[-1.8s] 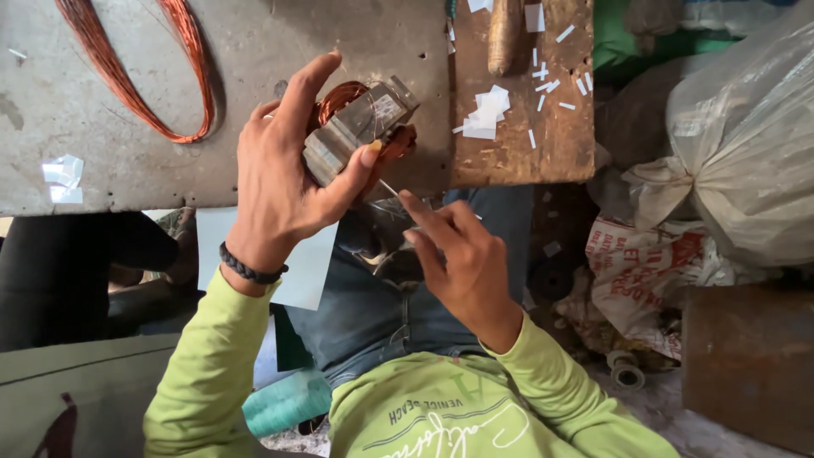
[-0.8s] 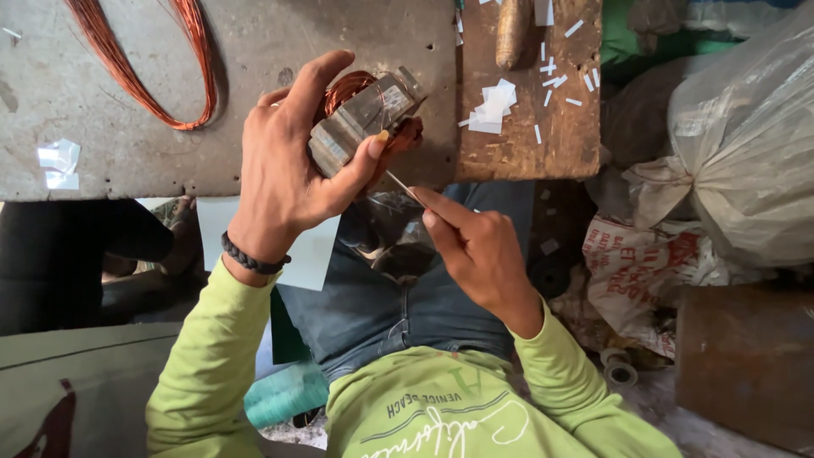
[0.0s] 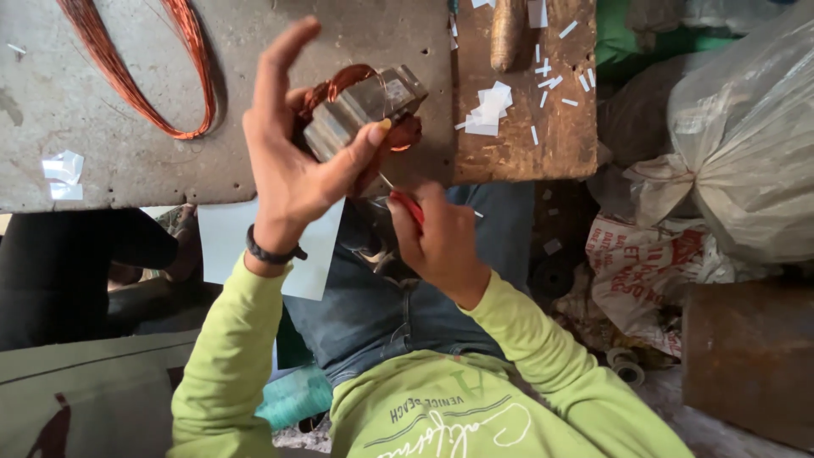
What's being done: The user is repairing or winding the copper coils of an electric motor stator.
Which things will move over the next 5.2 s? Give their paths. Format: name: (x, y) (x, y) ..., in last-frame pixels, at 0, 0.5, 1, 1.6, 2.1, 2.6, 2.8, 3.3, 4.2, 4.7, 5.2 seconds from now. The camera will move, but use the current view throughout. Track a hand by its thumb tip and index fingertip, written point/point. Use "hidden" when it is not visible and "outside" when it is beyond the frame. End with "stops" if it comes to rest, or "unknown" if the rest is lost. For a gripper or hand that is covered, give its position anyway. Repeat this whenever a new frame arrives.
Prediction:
motor stator with copper windings: (365, 114) (341, 92) (358, 90) (398, 85) (393, 89) (393, 85) (378, 90) (375, 98) (364, 117) (378, 108) (378, 108)
red-handled screwdriver: (404, 202) (396, 187) (387, 170) (456, 192) (426, 171) (421, 160) hidden hidden (590, 83) (541, 68) (538, 69)
left hand: (374, 129)/(315, 33) (342, 102)/(327, 42) (361, 52)/(348, 16) (443, 62)/(422, 36) (426, 72)/(410, 52) (418, 66)/(400, 46) (387, 75)/(359, 34) (394, 72)/(342, 12) (345, 123)/(280, 61) (269, 140)/(253, 92) (200, 147)/(193, 139)
right hand: (395, 198)/(404, 177) (374, 183)/(377, 167) (393, 182)/(395, 180) (447, 195)/(450, 180) (410, 172)/(420, 169) (403, 143)/(407, 133) (401, 163)/(407, 151) (405, 161)/(417, 161) (587, 87)/(594, 75) (551, 46)/(556, 40) (547, 50)/(549, 48)

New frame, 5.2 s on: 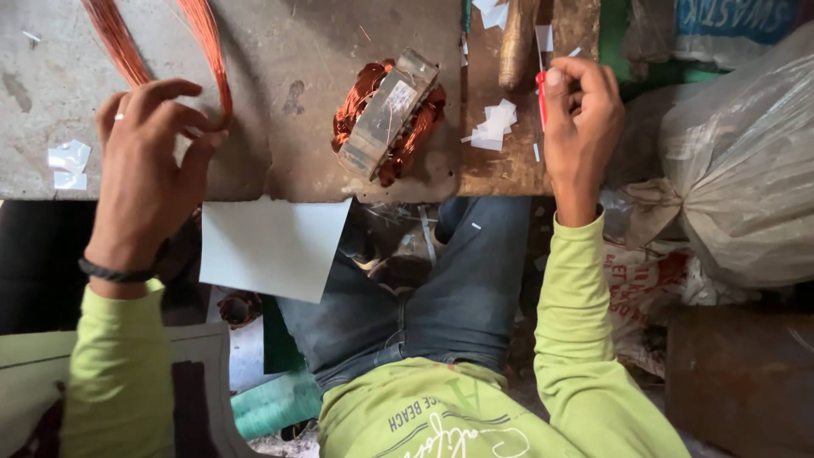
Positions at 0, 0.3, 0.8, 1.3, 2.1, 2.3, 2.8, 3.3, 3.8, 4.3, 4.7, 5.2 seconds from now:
motor stator with copper windings: (388, 116) (388, 116) (388, 116) (388, 116) (388, 116) (388, 116) (388, 116) (390, 122) (387, 159) (393, 160) (382, 160) (385, 156)
long loop of copper wire: (165, 53) (201, 111) (286, 248) (388, 275) (402, 273) (383, 257) (446, 274) (541, 222) (495, 181) (465, 160) (465, 147) (452, 155)
right hand: (551, 69)/(553, 68) (554, 71)/(553, 69) (514, 220)/(526, 189) (426, 273)/(414, 256) (441, 307)/(441, 302) (514, 271)/(495, 281) (465, 256)/(508, 223) (540, 244)/(593, 208) (480, 200)/(520, 160) (437, 203)/(466, 158) (463, 174)/(458, 162) (432, 169)/(436, 158)

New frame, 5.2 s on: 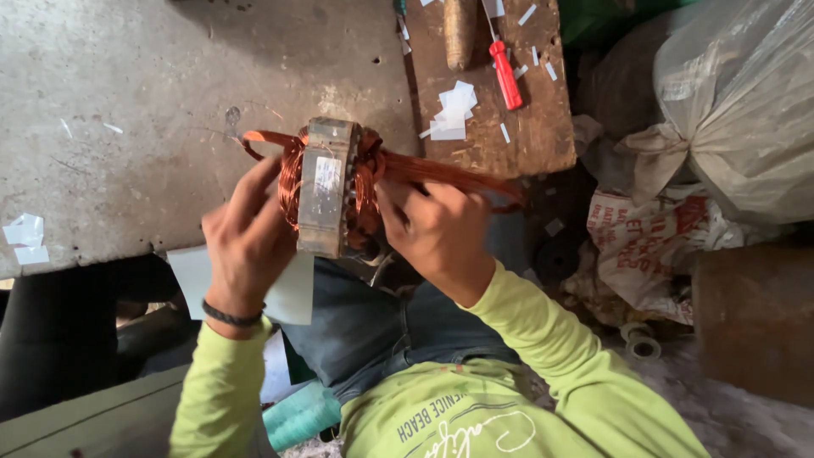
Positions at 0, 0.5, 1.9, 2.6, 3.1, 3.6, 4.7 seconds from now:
motor stator with copper windings: (328, 187) (328, 188) (333, 180) (320, 173) (311, 179) (322, 181) (328, 180)
long loop of copper wire: (401, 169) (401, 172) (418, 167) (405, 153) (405, 183) (399, 183) (406, 180)
left hand: (284, 198)/(291, 170) (303, 198)/(302, 176) (289, 218)/(304, 197) (343, 231)/(327, 199) (329, 232)/(310, 184) (331, 237)/(311, 188) (337, 240)/(313, 188)
right hand: (380, 189)/(382, 178) (384, 192)/(386, 180) (383, 185)/(371, 176) (389, 179)/(362, 158) (568, 119)/(549, 93) (491, 186)/(472, 154) (488, 188)/(471, 146)

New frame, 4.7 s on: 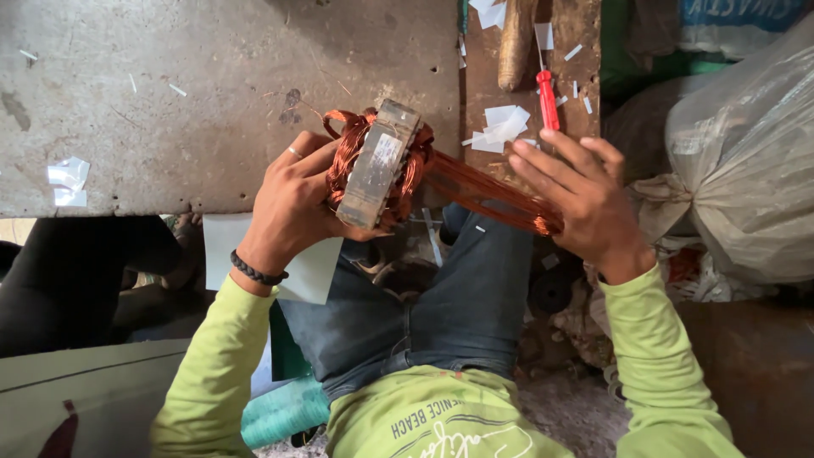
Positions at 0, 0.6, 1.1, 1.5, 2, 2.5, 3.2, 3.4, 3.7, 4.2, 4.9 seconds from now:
long loop of copper wire: (452, 178) (451, 173) (451, 174) (450, 179) (457, 165) (456, 160) (453, 158) (453, 156) (448, 157) (443, 166) (439, 168)
left hand: (377, 224)/(368, 169) (378, 224)/(369, 171) (380, 229)/(369, 172) (377, 227)/(366, 173) (374, 228)/(367, 173) (374, 229)/(367, 173) (375, 229)/(366, 168) (375, 227)/(364, 165) (372, 228)/(363, 163) (372, 230)/(364, 164) (377, 242)/(289, 133)
right hand: (522, 200)/(515, 158) (564, 205)/(556, 203) (569, 214)/(547, 174) (622, 217)/(609, 207) (433, 186)/(427, 171) (422, 181)/(426, 168) (419, 182)/(426, 168) (422, 176)/(428, 164) (431, 174)/(432, 162) (425, 184)/(427, 172) (453, 180)/(474, 127)

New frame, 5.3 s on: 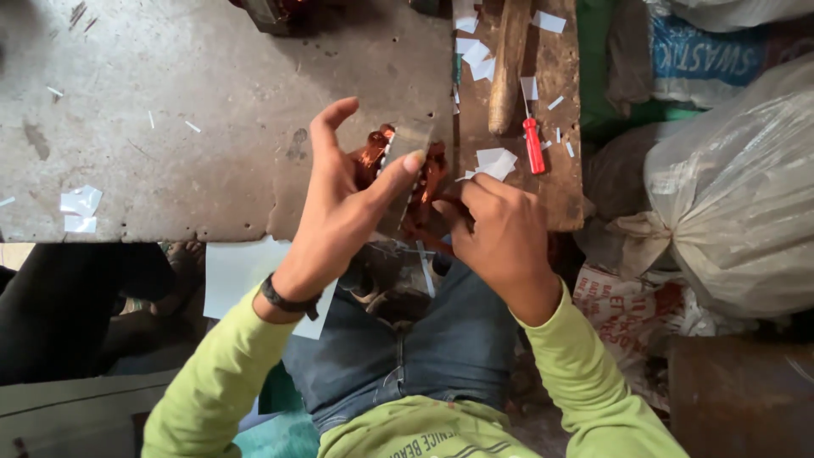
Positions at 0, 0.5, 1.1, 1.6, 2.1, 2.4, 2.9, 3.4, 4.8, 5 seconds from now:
motor stator with copper windings: (398, 176) (398, 175) (397, 171) (395, 170) (394, 177) (397, 179) (396, 178) (394, 173) (405, 160) (393, 174)
long loop of copper wire: (436, 229) (432, 229) (432, 227) (426, 227) (423, 225) (423, 227) (424, 228) (424, 230) (453, 247) (456, 247)
left hand: (410, 165)/(355, 104) (351, 170)/(361, 144) (333, 164)/(333, 167) (341, 179)/(341, 181) (349, 188)/(373, 170) (355, 190)/(368, 174) (356, 234)/(366, 199) (362, 228)/(372, 171) (425, 175)/(387, 131) (402, 206)/(356, 164)
right hand: (440, 202)/(450, 200) (439, 203)/(450, 200) (439, 198)/(448, 194) (433, 207)/(431, 197) (428, 212)/(427, 202) (426, 201)/(422, 184) (429, 211)/(444, 206) (427, 207)/(430, 186) (515, 236)/(514, 204) (529, 228)/(522, 208)

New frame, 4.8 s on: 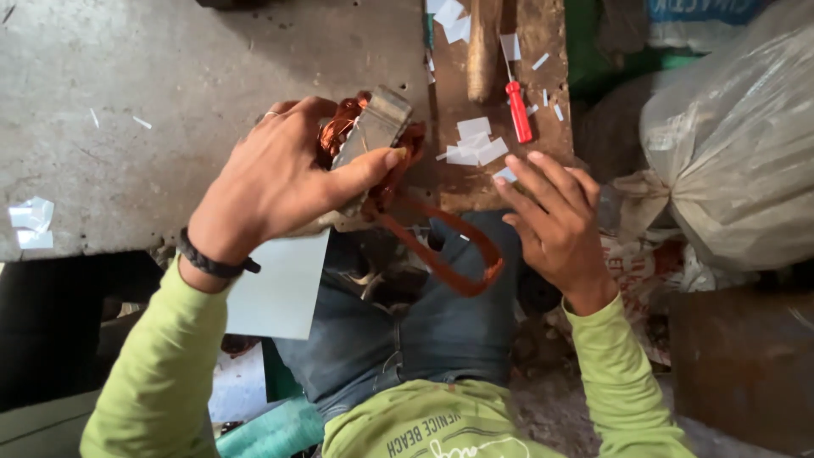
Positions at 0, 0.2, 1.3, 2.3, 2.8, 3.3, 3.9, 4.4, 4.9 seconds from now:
motor stator with copper windings: (369, 146) (360, 162) (344, 177) (342, 175) (340, 174) (339, 174) (351, 162) (370, 140) (316, 145)
long loop of copper wire: (430, 235) (436, 234) (401, 242) (389, 236) (386, 234) (388, 236) (386, 232) (381, 222) (397, 237)
small white insulation paper piece: (505, 176) (511, 182) (397, 212) (375, 185) (375, 185) hidden hidden hidden hidden
left hand: (389, 163)/(348, 115) (372, 197)/(320, 154) (353, 227)/(336, 163) (354, 228)/(336, 158) (351, 229)/(340, 165) (351, 228)/(336, 149) (360, 195)/(342, 165) (405, 135)/(338, 43) (333, 129)/(284, 77)
right hand: (500, 213)/(497, 180) (515, 203)/(505, 183) (419, 213)/(415, 201) (386, 197)/(389, 187) (384, 198)/(391, 188) (388, 174)/(412, 163) (400, 215)/(382, 200) (394, 210)/(372, 195) (487, 247)/(418, 247)

